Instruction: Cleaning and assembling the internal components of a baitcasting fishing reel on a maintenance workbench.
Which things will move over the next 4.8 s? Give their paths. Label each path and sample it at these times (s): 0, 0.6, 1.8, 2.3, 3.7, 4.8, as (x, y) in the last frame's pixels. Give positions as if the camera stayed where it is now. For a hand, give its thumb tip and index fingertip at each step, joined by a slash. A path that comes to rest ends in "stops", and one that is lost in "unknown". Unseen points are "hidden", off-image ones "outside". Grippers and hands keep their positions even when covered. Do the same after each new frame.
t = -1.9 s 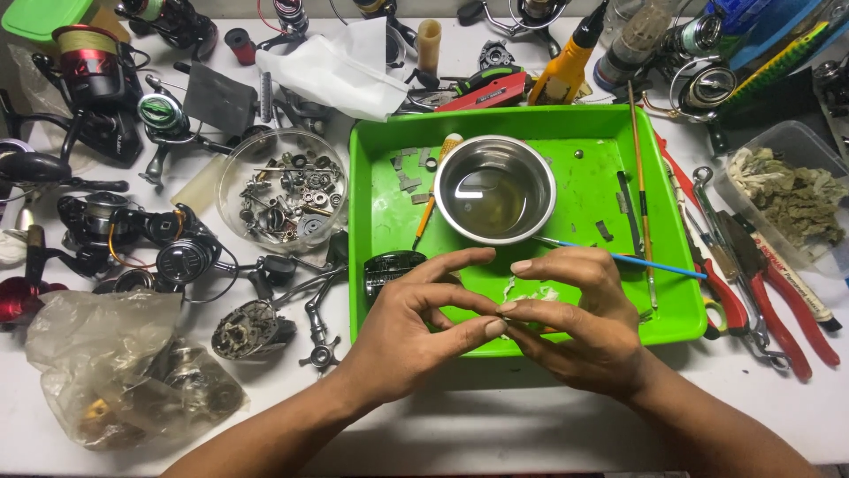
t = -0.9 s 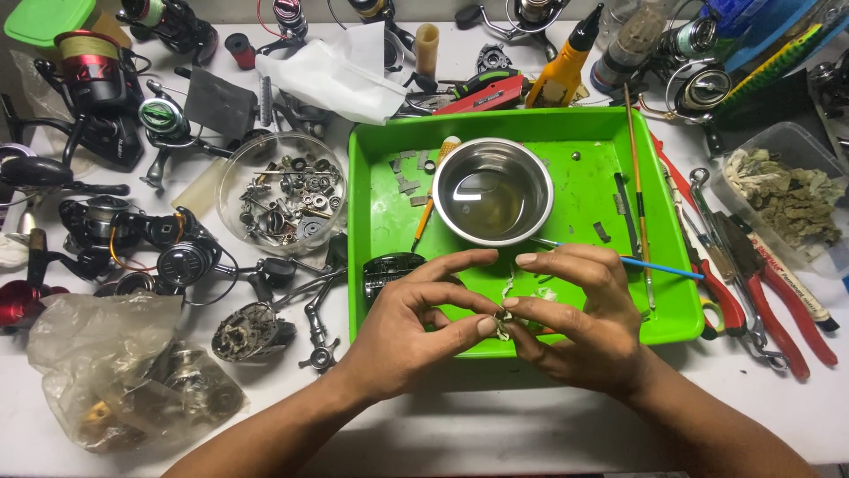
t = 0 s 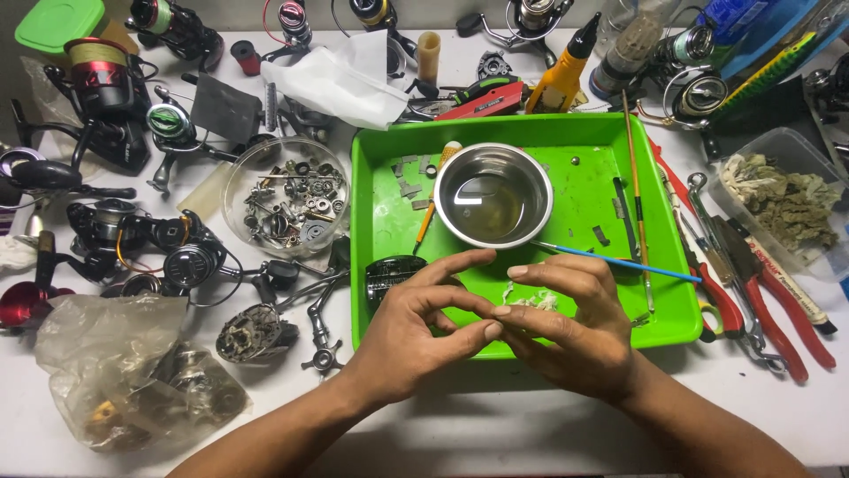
black baitcasting reel body: (394, 276) (394, 276) (423, 286) (444, 294) stops
small dark metal washer: (499, 319) (507, 290) (508, 293) (506, 311) (495, 311) (498, 309)
left hand: (497, 328)/(502, 319) (388, 331)/(415, 242) (451, 324)/(445, 233) (484, 323)/(455, 241) (478, 330)/(454, 247) (486, 319)/(440, 256)
right hand: (495, 318)/(503, 311) (506, 297)/(511, 278) (508, 300)/(512, 280) (504, 316)/(510, 299) (494, 316)/(498, 299) (499, 316)/(504, 303)

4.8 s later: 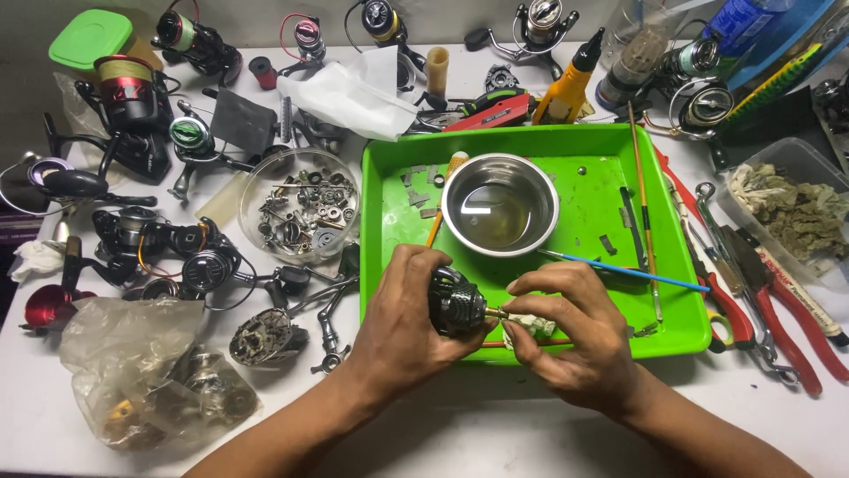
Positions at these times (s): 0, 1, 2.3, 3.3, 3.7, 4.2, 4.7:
black baitcasting reel body: (454, 303) (457, 304) (462, 310) (439, 289) (436, 300) (419, 286) (389, 244)
left hand: (492, 325)/(447, 263) (487, 319)/(444, 261) (489, 335)/(453, 268) (469, 322)/(459, 263) (423, 285)/(465, 267) (389, 259)/(450, 250) (354, 226)/(391, 209)
right hand: (504, 322)/(510, 309) (507, 316)/(511, 309) (498, 328)/(502, 318) (600, 241)/(590, 259) (598, 234)/(597, 218) (619, 220)/(604, 233) (616, 215)/(624, 215)

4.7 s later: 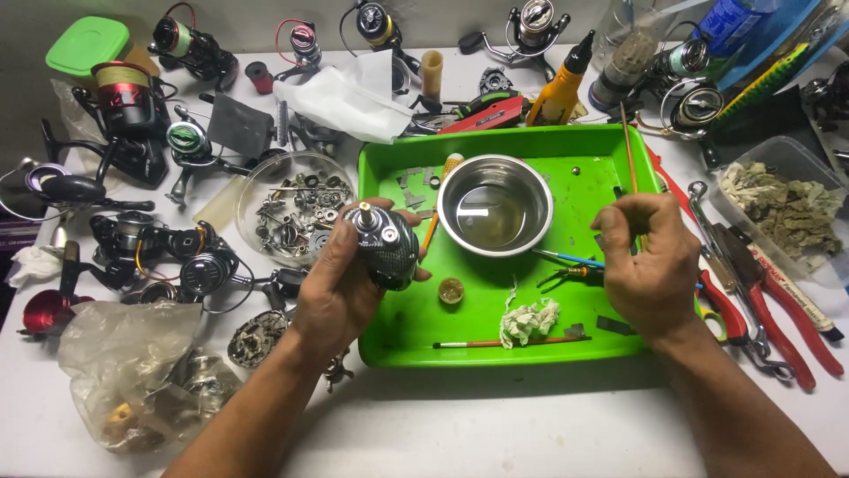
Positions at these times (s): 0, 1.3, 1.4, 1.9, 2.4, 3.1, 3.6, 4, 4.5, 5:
black baitcasting reel body: (385, 244) (387, 267) (387, 269) (406, 281) (359, 242) (397, 278) (414, 282) (419, 286) (450, 334) (450, 334)
small silver metal ring: hidden hidden hidden hidden hidden hidden hidden hidden (511, 259) (491, 274)
left hand: (349, 227)/(386, 210) (424, 288)/(382, 228) (425, 289)/(385, 230) (435, 317)/(394, 244) (386, 265)/(344, 207) (402, 300)/(402, 238) (413, 301)/(418, 240) (423, 312)/(422, 247) (451, 370)/(467, 284) (446, 364)/(470, 278)
right hand: (608, 213)/(616, 213) (638, 219)/(628, 174) (631, 213)/(620, 183) (621, 212)/(610, 192) (633, 215)/(608, 197) (639, 190)/(634, 170) (559, 180)/(553, 167) (560, 192)/(556, 184) (522, 263)/(509, 262) (496, 274)/(497, 285)

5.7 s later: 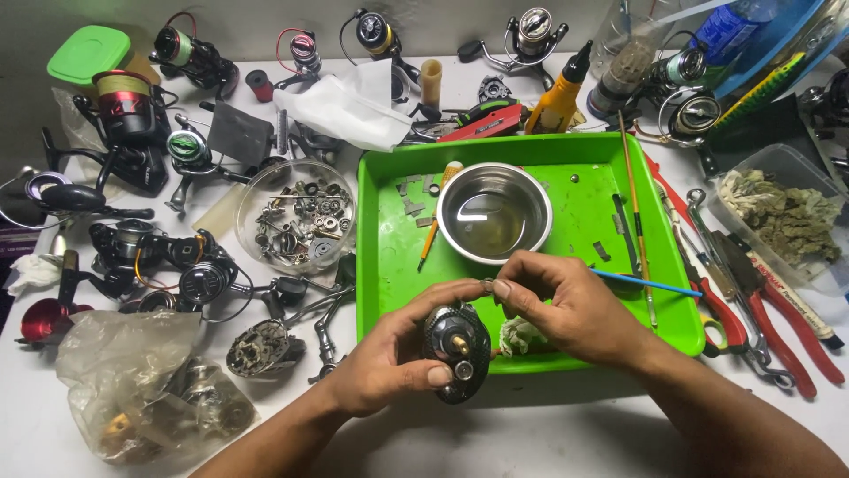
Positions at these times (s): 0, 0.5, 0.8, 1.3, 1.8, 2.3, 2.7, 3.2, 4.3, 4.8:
black baitcasting reel body: (456, 349) (450, 348) (453, 352) (449, 352) (446, 351) (447, 357) (444, 348) (448, 350) (430, 313) (431, 313)
small silver metal ring: (488, 284) (488, 289) (488, 292) (488, 296) (498, 283) (490, 293) (483, 284) (484, 282) (484, 313) (473, 314)
left hand: (447, 374)/(477, 292) (437, 369)/(480, 294) (442, 372)/(480, 297) (434, 369)/(482, 297) (433, 369)/(479, 292) (432, 382)/(479, 301) (426, 364)/(473, 294) (432, 372)/(475, 295) (468, 349)/(432, 268) (469, 350)/(433, 269)
right hand: (494, 288)/(506, 306) (497, 297)/(493, 284) (496, 304)/(489, 286) (499, 310)/(490, 289) (507, 288)/(502, 283) (495, 295)/(498, 306) (489, 298)/(489, 281) (483, 304)/(487, 277) (486, 323)/(487, 301) (472, 332)/(475, 298)

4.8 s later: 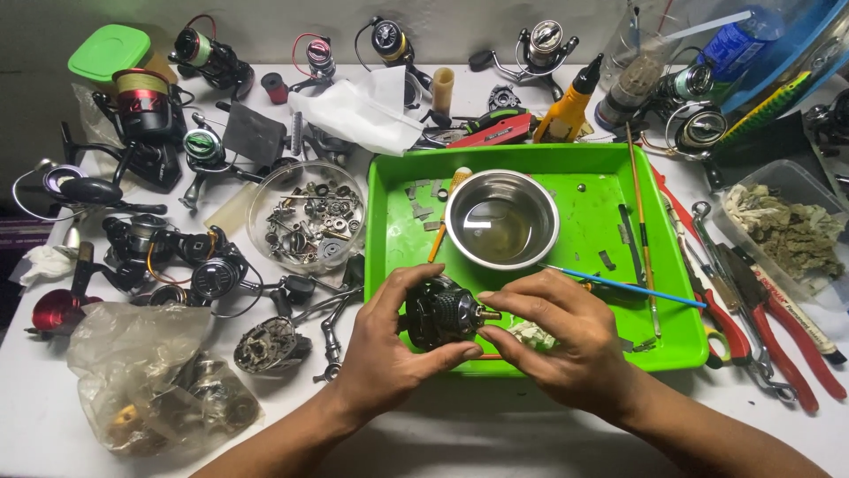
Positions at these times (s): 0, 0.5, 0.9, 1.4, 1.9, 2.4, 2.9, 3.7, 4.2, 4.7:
left hand: (477, 350)/(443, 270) (478, 352)/(442, 270) (479, 352)/(439, 273) (477, 348)/(436, 272) (476, 347)/(437, 272) (476, 347)/(439, 273) (476, 347)/(441, 274) (482, 363)/(455, 284) (479, 358)/(449, 280) (473, 353)/(444, 276)
right hand: (481, 332)/(485, 299) (487, 322)/(492, 308) (488, 323)/(490, 302) (485, 321)/(487, 306) (485, 321)/(486, 304) (486, 320)/(485, 306) (486, 324)/(486, 308) (496, 337)/(496, 323) (494, 336)/(496, 315) (487, 335)/(488, 311)

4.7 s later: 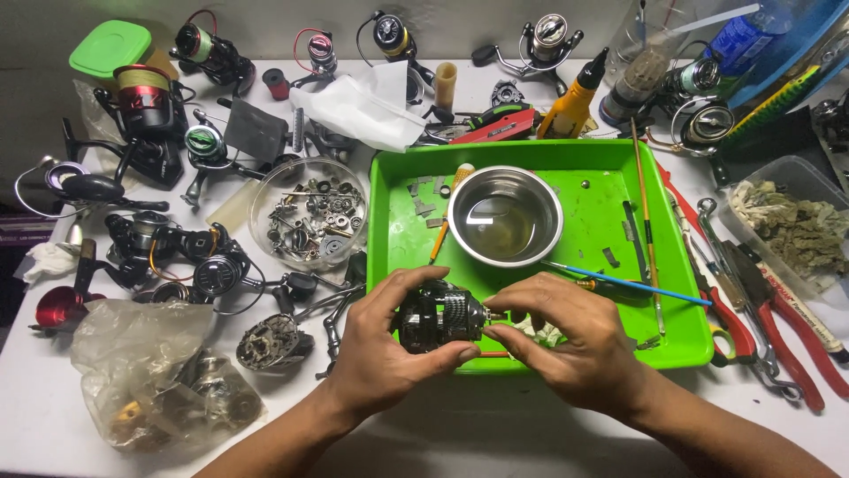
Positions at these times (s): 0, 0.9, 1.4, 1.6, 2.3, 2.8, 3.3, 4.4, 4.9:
black baitcasting reel body: (439, 317) (435, 314) (425, 301) (430, 305) (431, 311) (431, 310) (435, 320) (436, 316) (433, 314)
small silver metal ring: (487, 316) (497, 312) (497, 299) (500, 303) (497, 307) (490, 306) (495, 317) (484, 313) (482, 310)
left hand: (475, 351)/(446, 272) (473, 344)/(439, 270) (458, 324)/(432, 262) (460, 330)/(439, 267) (460, 330)/(446, 274) (458, 328)/(445, 273) (451, 330)/(455, 286) (472, 346)/(445, 273) (468, 340)/(439, 268)
right hand: (489, 333)/(490, 308) (493, 322)/(497, 303) (513, 305)/(496, 291) (514, 310)/(504, 287) (506, 314)/(491, 300) (493, 324)/(487, 298) (498, 334)/(495, 304) (485, 328)/(487, 304) (483, 325)/(490, 301)

